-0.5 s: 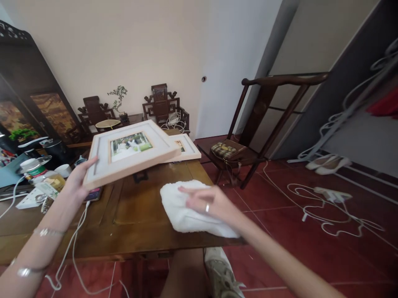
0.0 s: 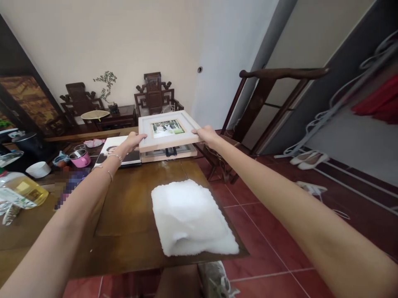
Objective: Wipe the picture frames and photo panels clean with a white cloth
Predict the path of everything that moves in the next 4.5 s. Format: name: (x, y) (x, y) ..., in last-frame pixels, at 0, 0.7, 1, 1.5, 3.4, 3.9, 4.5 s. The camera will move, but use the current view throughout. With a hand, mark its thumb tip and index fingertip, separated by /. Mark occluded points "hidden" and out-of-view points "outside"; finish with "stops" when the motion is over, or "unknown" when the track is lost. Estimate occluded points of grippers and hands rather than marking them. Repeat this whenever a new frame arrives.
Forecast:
white cloth: (188, 217) (188, 217) (194, 216) (177, 206) (168, 195) (170, 187) (174, 177)
light wooden frame with green garden photo: (167, 130) (167, 139) stops
left hand: (147, 136)/(144, 138) (148, 143)/(143, 141) (209, 224)/(199, 199) (172, 232)/(175, 204) (149, 191)/(138, 171) (154, 196)/(144, 189) (151, 185)/(149, 186)
right hand: (192, 132)/(194, 132) (191, 140)/(194, 140) (206, 186)/(205, 188) (188, 189)/(186, 174) (182, 185)/(193, 175) (174, 198)/(175, 178) (172, 193)/(180, 174)

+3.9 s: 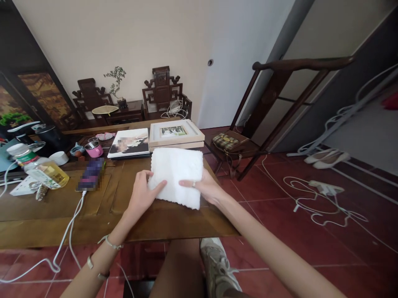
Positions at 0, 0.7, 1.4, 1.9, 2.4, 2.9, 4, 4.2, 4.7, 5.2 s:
white cloth: (177, 176) (180, 167) (184, 167) (186, 173) (182, 173) (186, 173) (178, 177) (177, 177) (178, 178) (190, 168)
white wedding couple photo panel: (130, 142) (130, 142) (130, 142) (130, 142) (130, 142) (130, 142) hidden hidden (106, 146) (128, 169)
left hand: (162, 181)/(153, 175) (159, 170)/(158, 172) (163, 171)/(161, 174) (167, 179)/(163, 170) (174, 183)/(170, 165) (175, 187)/(169, 160) unknown
right hand: (180, 182)/(181, 166) (178, 178)/(186, 162) (186, 174)/(195, 158) (193, 182)/(194, 162) (189, 177)/(189, 160) (189, 176)/(190, 156) (192, 192)/(181, 197) (188, 191)/(181, 199) (191, 191)/(187, 199) (204, 181)/(197, 185)

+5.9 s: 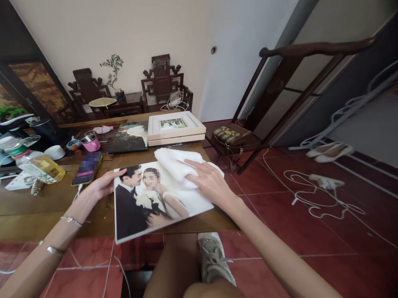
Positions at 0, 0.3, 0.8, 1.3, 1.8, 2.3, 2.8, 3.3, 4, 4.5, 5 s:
white cloth: (185, 167) (185, 167) (182, 160) (185, 155) (188, 174) (186, 157) (186, 190) (185, 161) (190, 159) (190, 187) (188, 180)
white wedding couple photo panel: (157, 196) (160, 185) stops
left hand: (129, 173)/(129, 174) (138, 171)/(138, 168) (140, 172)/(136, 167) (151, 182)/(140, 164) (151, 182)/(144, 166) (151, 182)/(143, 166) (149, 183)/(143, 166) (149, 183)/(143, 166) (145, 180)/(142, 167) stops
right hand: (195, 175)/(183, 179) (197, 176)/(184, 177) (192, 173)/(182, 170) (192, 167)/(178, 160) (201, 190)/(176, 186) (190, 169)/(175, 161) (191, 214)/(179, 214) (183, 174)/(172, 167) (188, 173)/(176, 165) (195, 211)/(180, 209) (185, 203)/(172, 198)

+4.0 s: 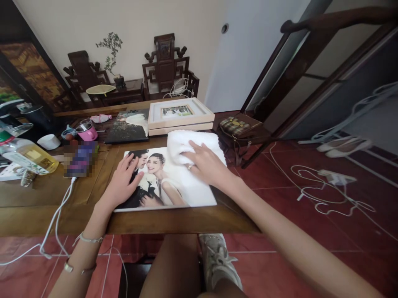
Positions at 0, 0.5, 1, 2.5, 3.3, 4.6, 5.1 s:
white cloth: (194, 150) (194, 182) (191, 175) (185, 154) (183, 154) (193, 160) (201, 197)
left hand: (143, 174)/(140, 159) (142, 174)/(139, 159) (141, 173)/(139, 159) (139, 173)/(135, 162) (130, 175)/(135, 161) (134, 176)/(136, 163) (134, 176)/(136, 163)
right hand: (192, 166)/(179, 157) (200, 210)/(182, 207) (188, 200)/(173, 194) (181, 172)/(169, 165) (181, 173)/(168, 165) (193, 181)/(179, 175) (210, 231)/(194, 227)

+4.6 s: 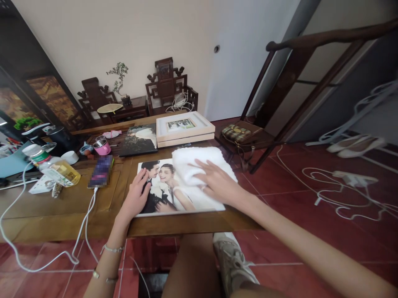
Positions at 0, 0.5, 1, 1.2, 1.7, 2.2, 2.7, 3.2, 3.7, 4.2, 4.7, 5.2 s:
white cloth: (201, 167) (212, 200) (193, 154) (198, 165) (195, 179) (197, 198) (182, 158) (186, 202) (183, 183) (174, 169) (181, 205) (174, 180)
right hand: (203, 185)/(190, 181) (224, 229)/(208, 227) (193, 165)/(183, 162) (200, 180)/(187, 175) (201, 200)/(185, 197) (198, 224)/(180, 221) (179, 172)/(168, 170) (192, 230)/(175, 229) (187, 209)/(170, 204) (177, 187)/(164, 184) (185, 238)/(170, 231) (171, 201)/(159, 195)

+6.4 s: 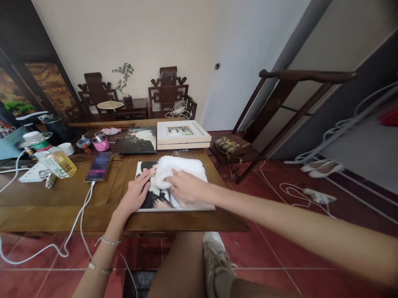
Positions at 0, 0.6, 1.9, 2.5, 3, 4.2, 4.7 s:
white cloth: (180, 171) (176, 160) (195, 186) (189, 157) (193, 197) (181, 158) (182, 199)
left hand: (151, 183)/(155, 173) (150, 183)/(155, 176) (142, 178)/(144, 170) stops
right hand: (174, 187)/(166, 187) (177, 171)/(167, 172) (197, 211)/(186, 208) (190, 168)/(181, 167) (197, 221)/(190, 222) (181, 169)/(174, 168) (181, 225)/(172, 221)

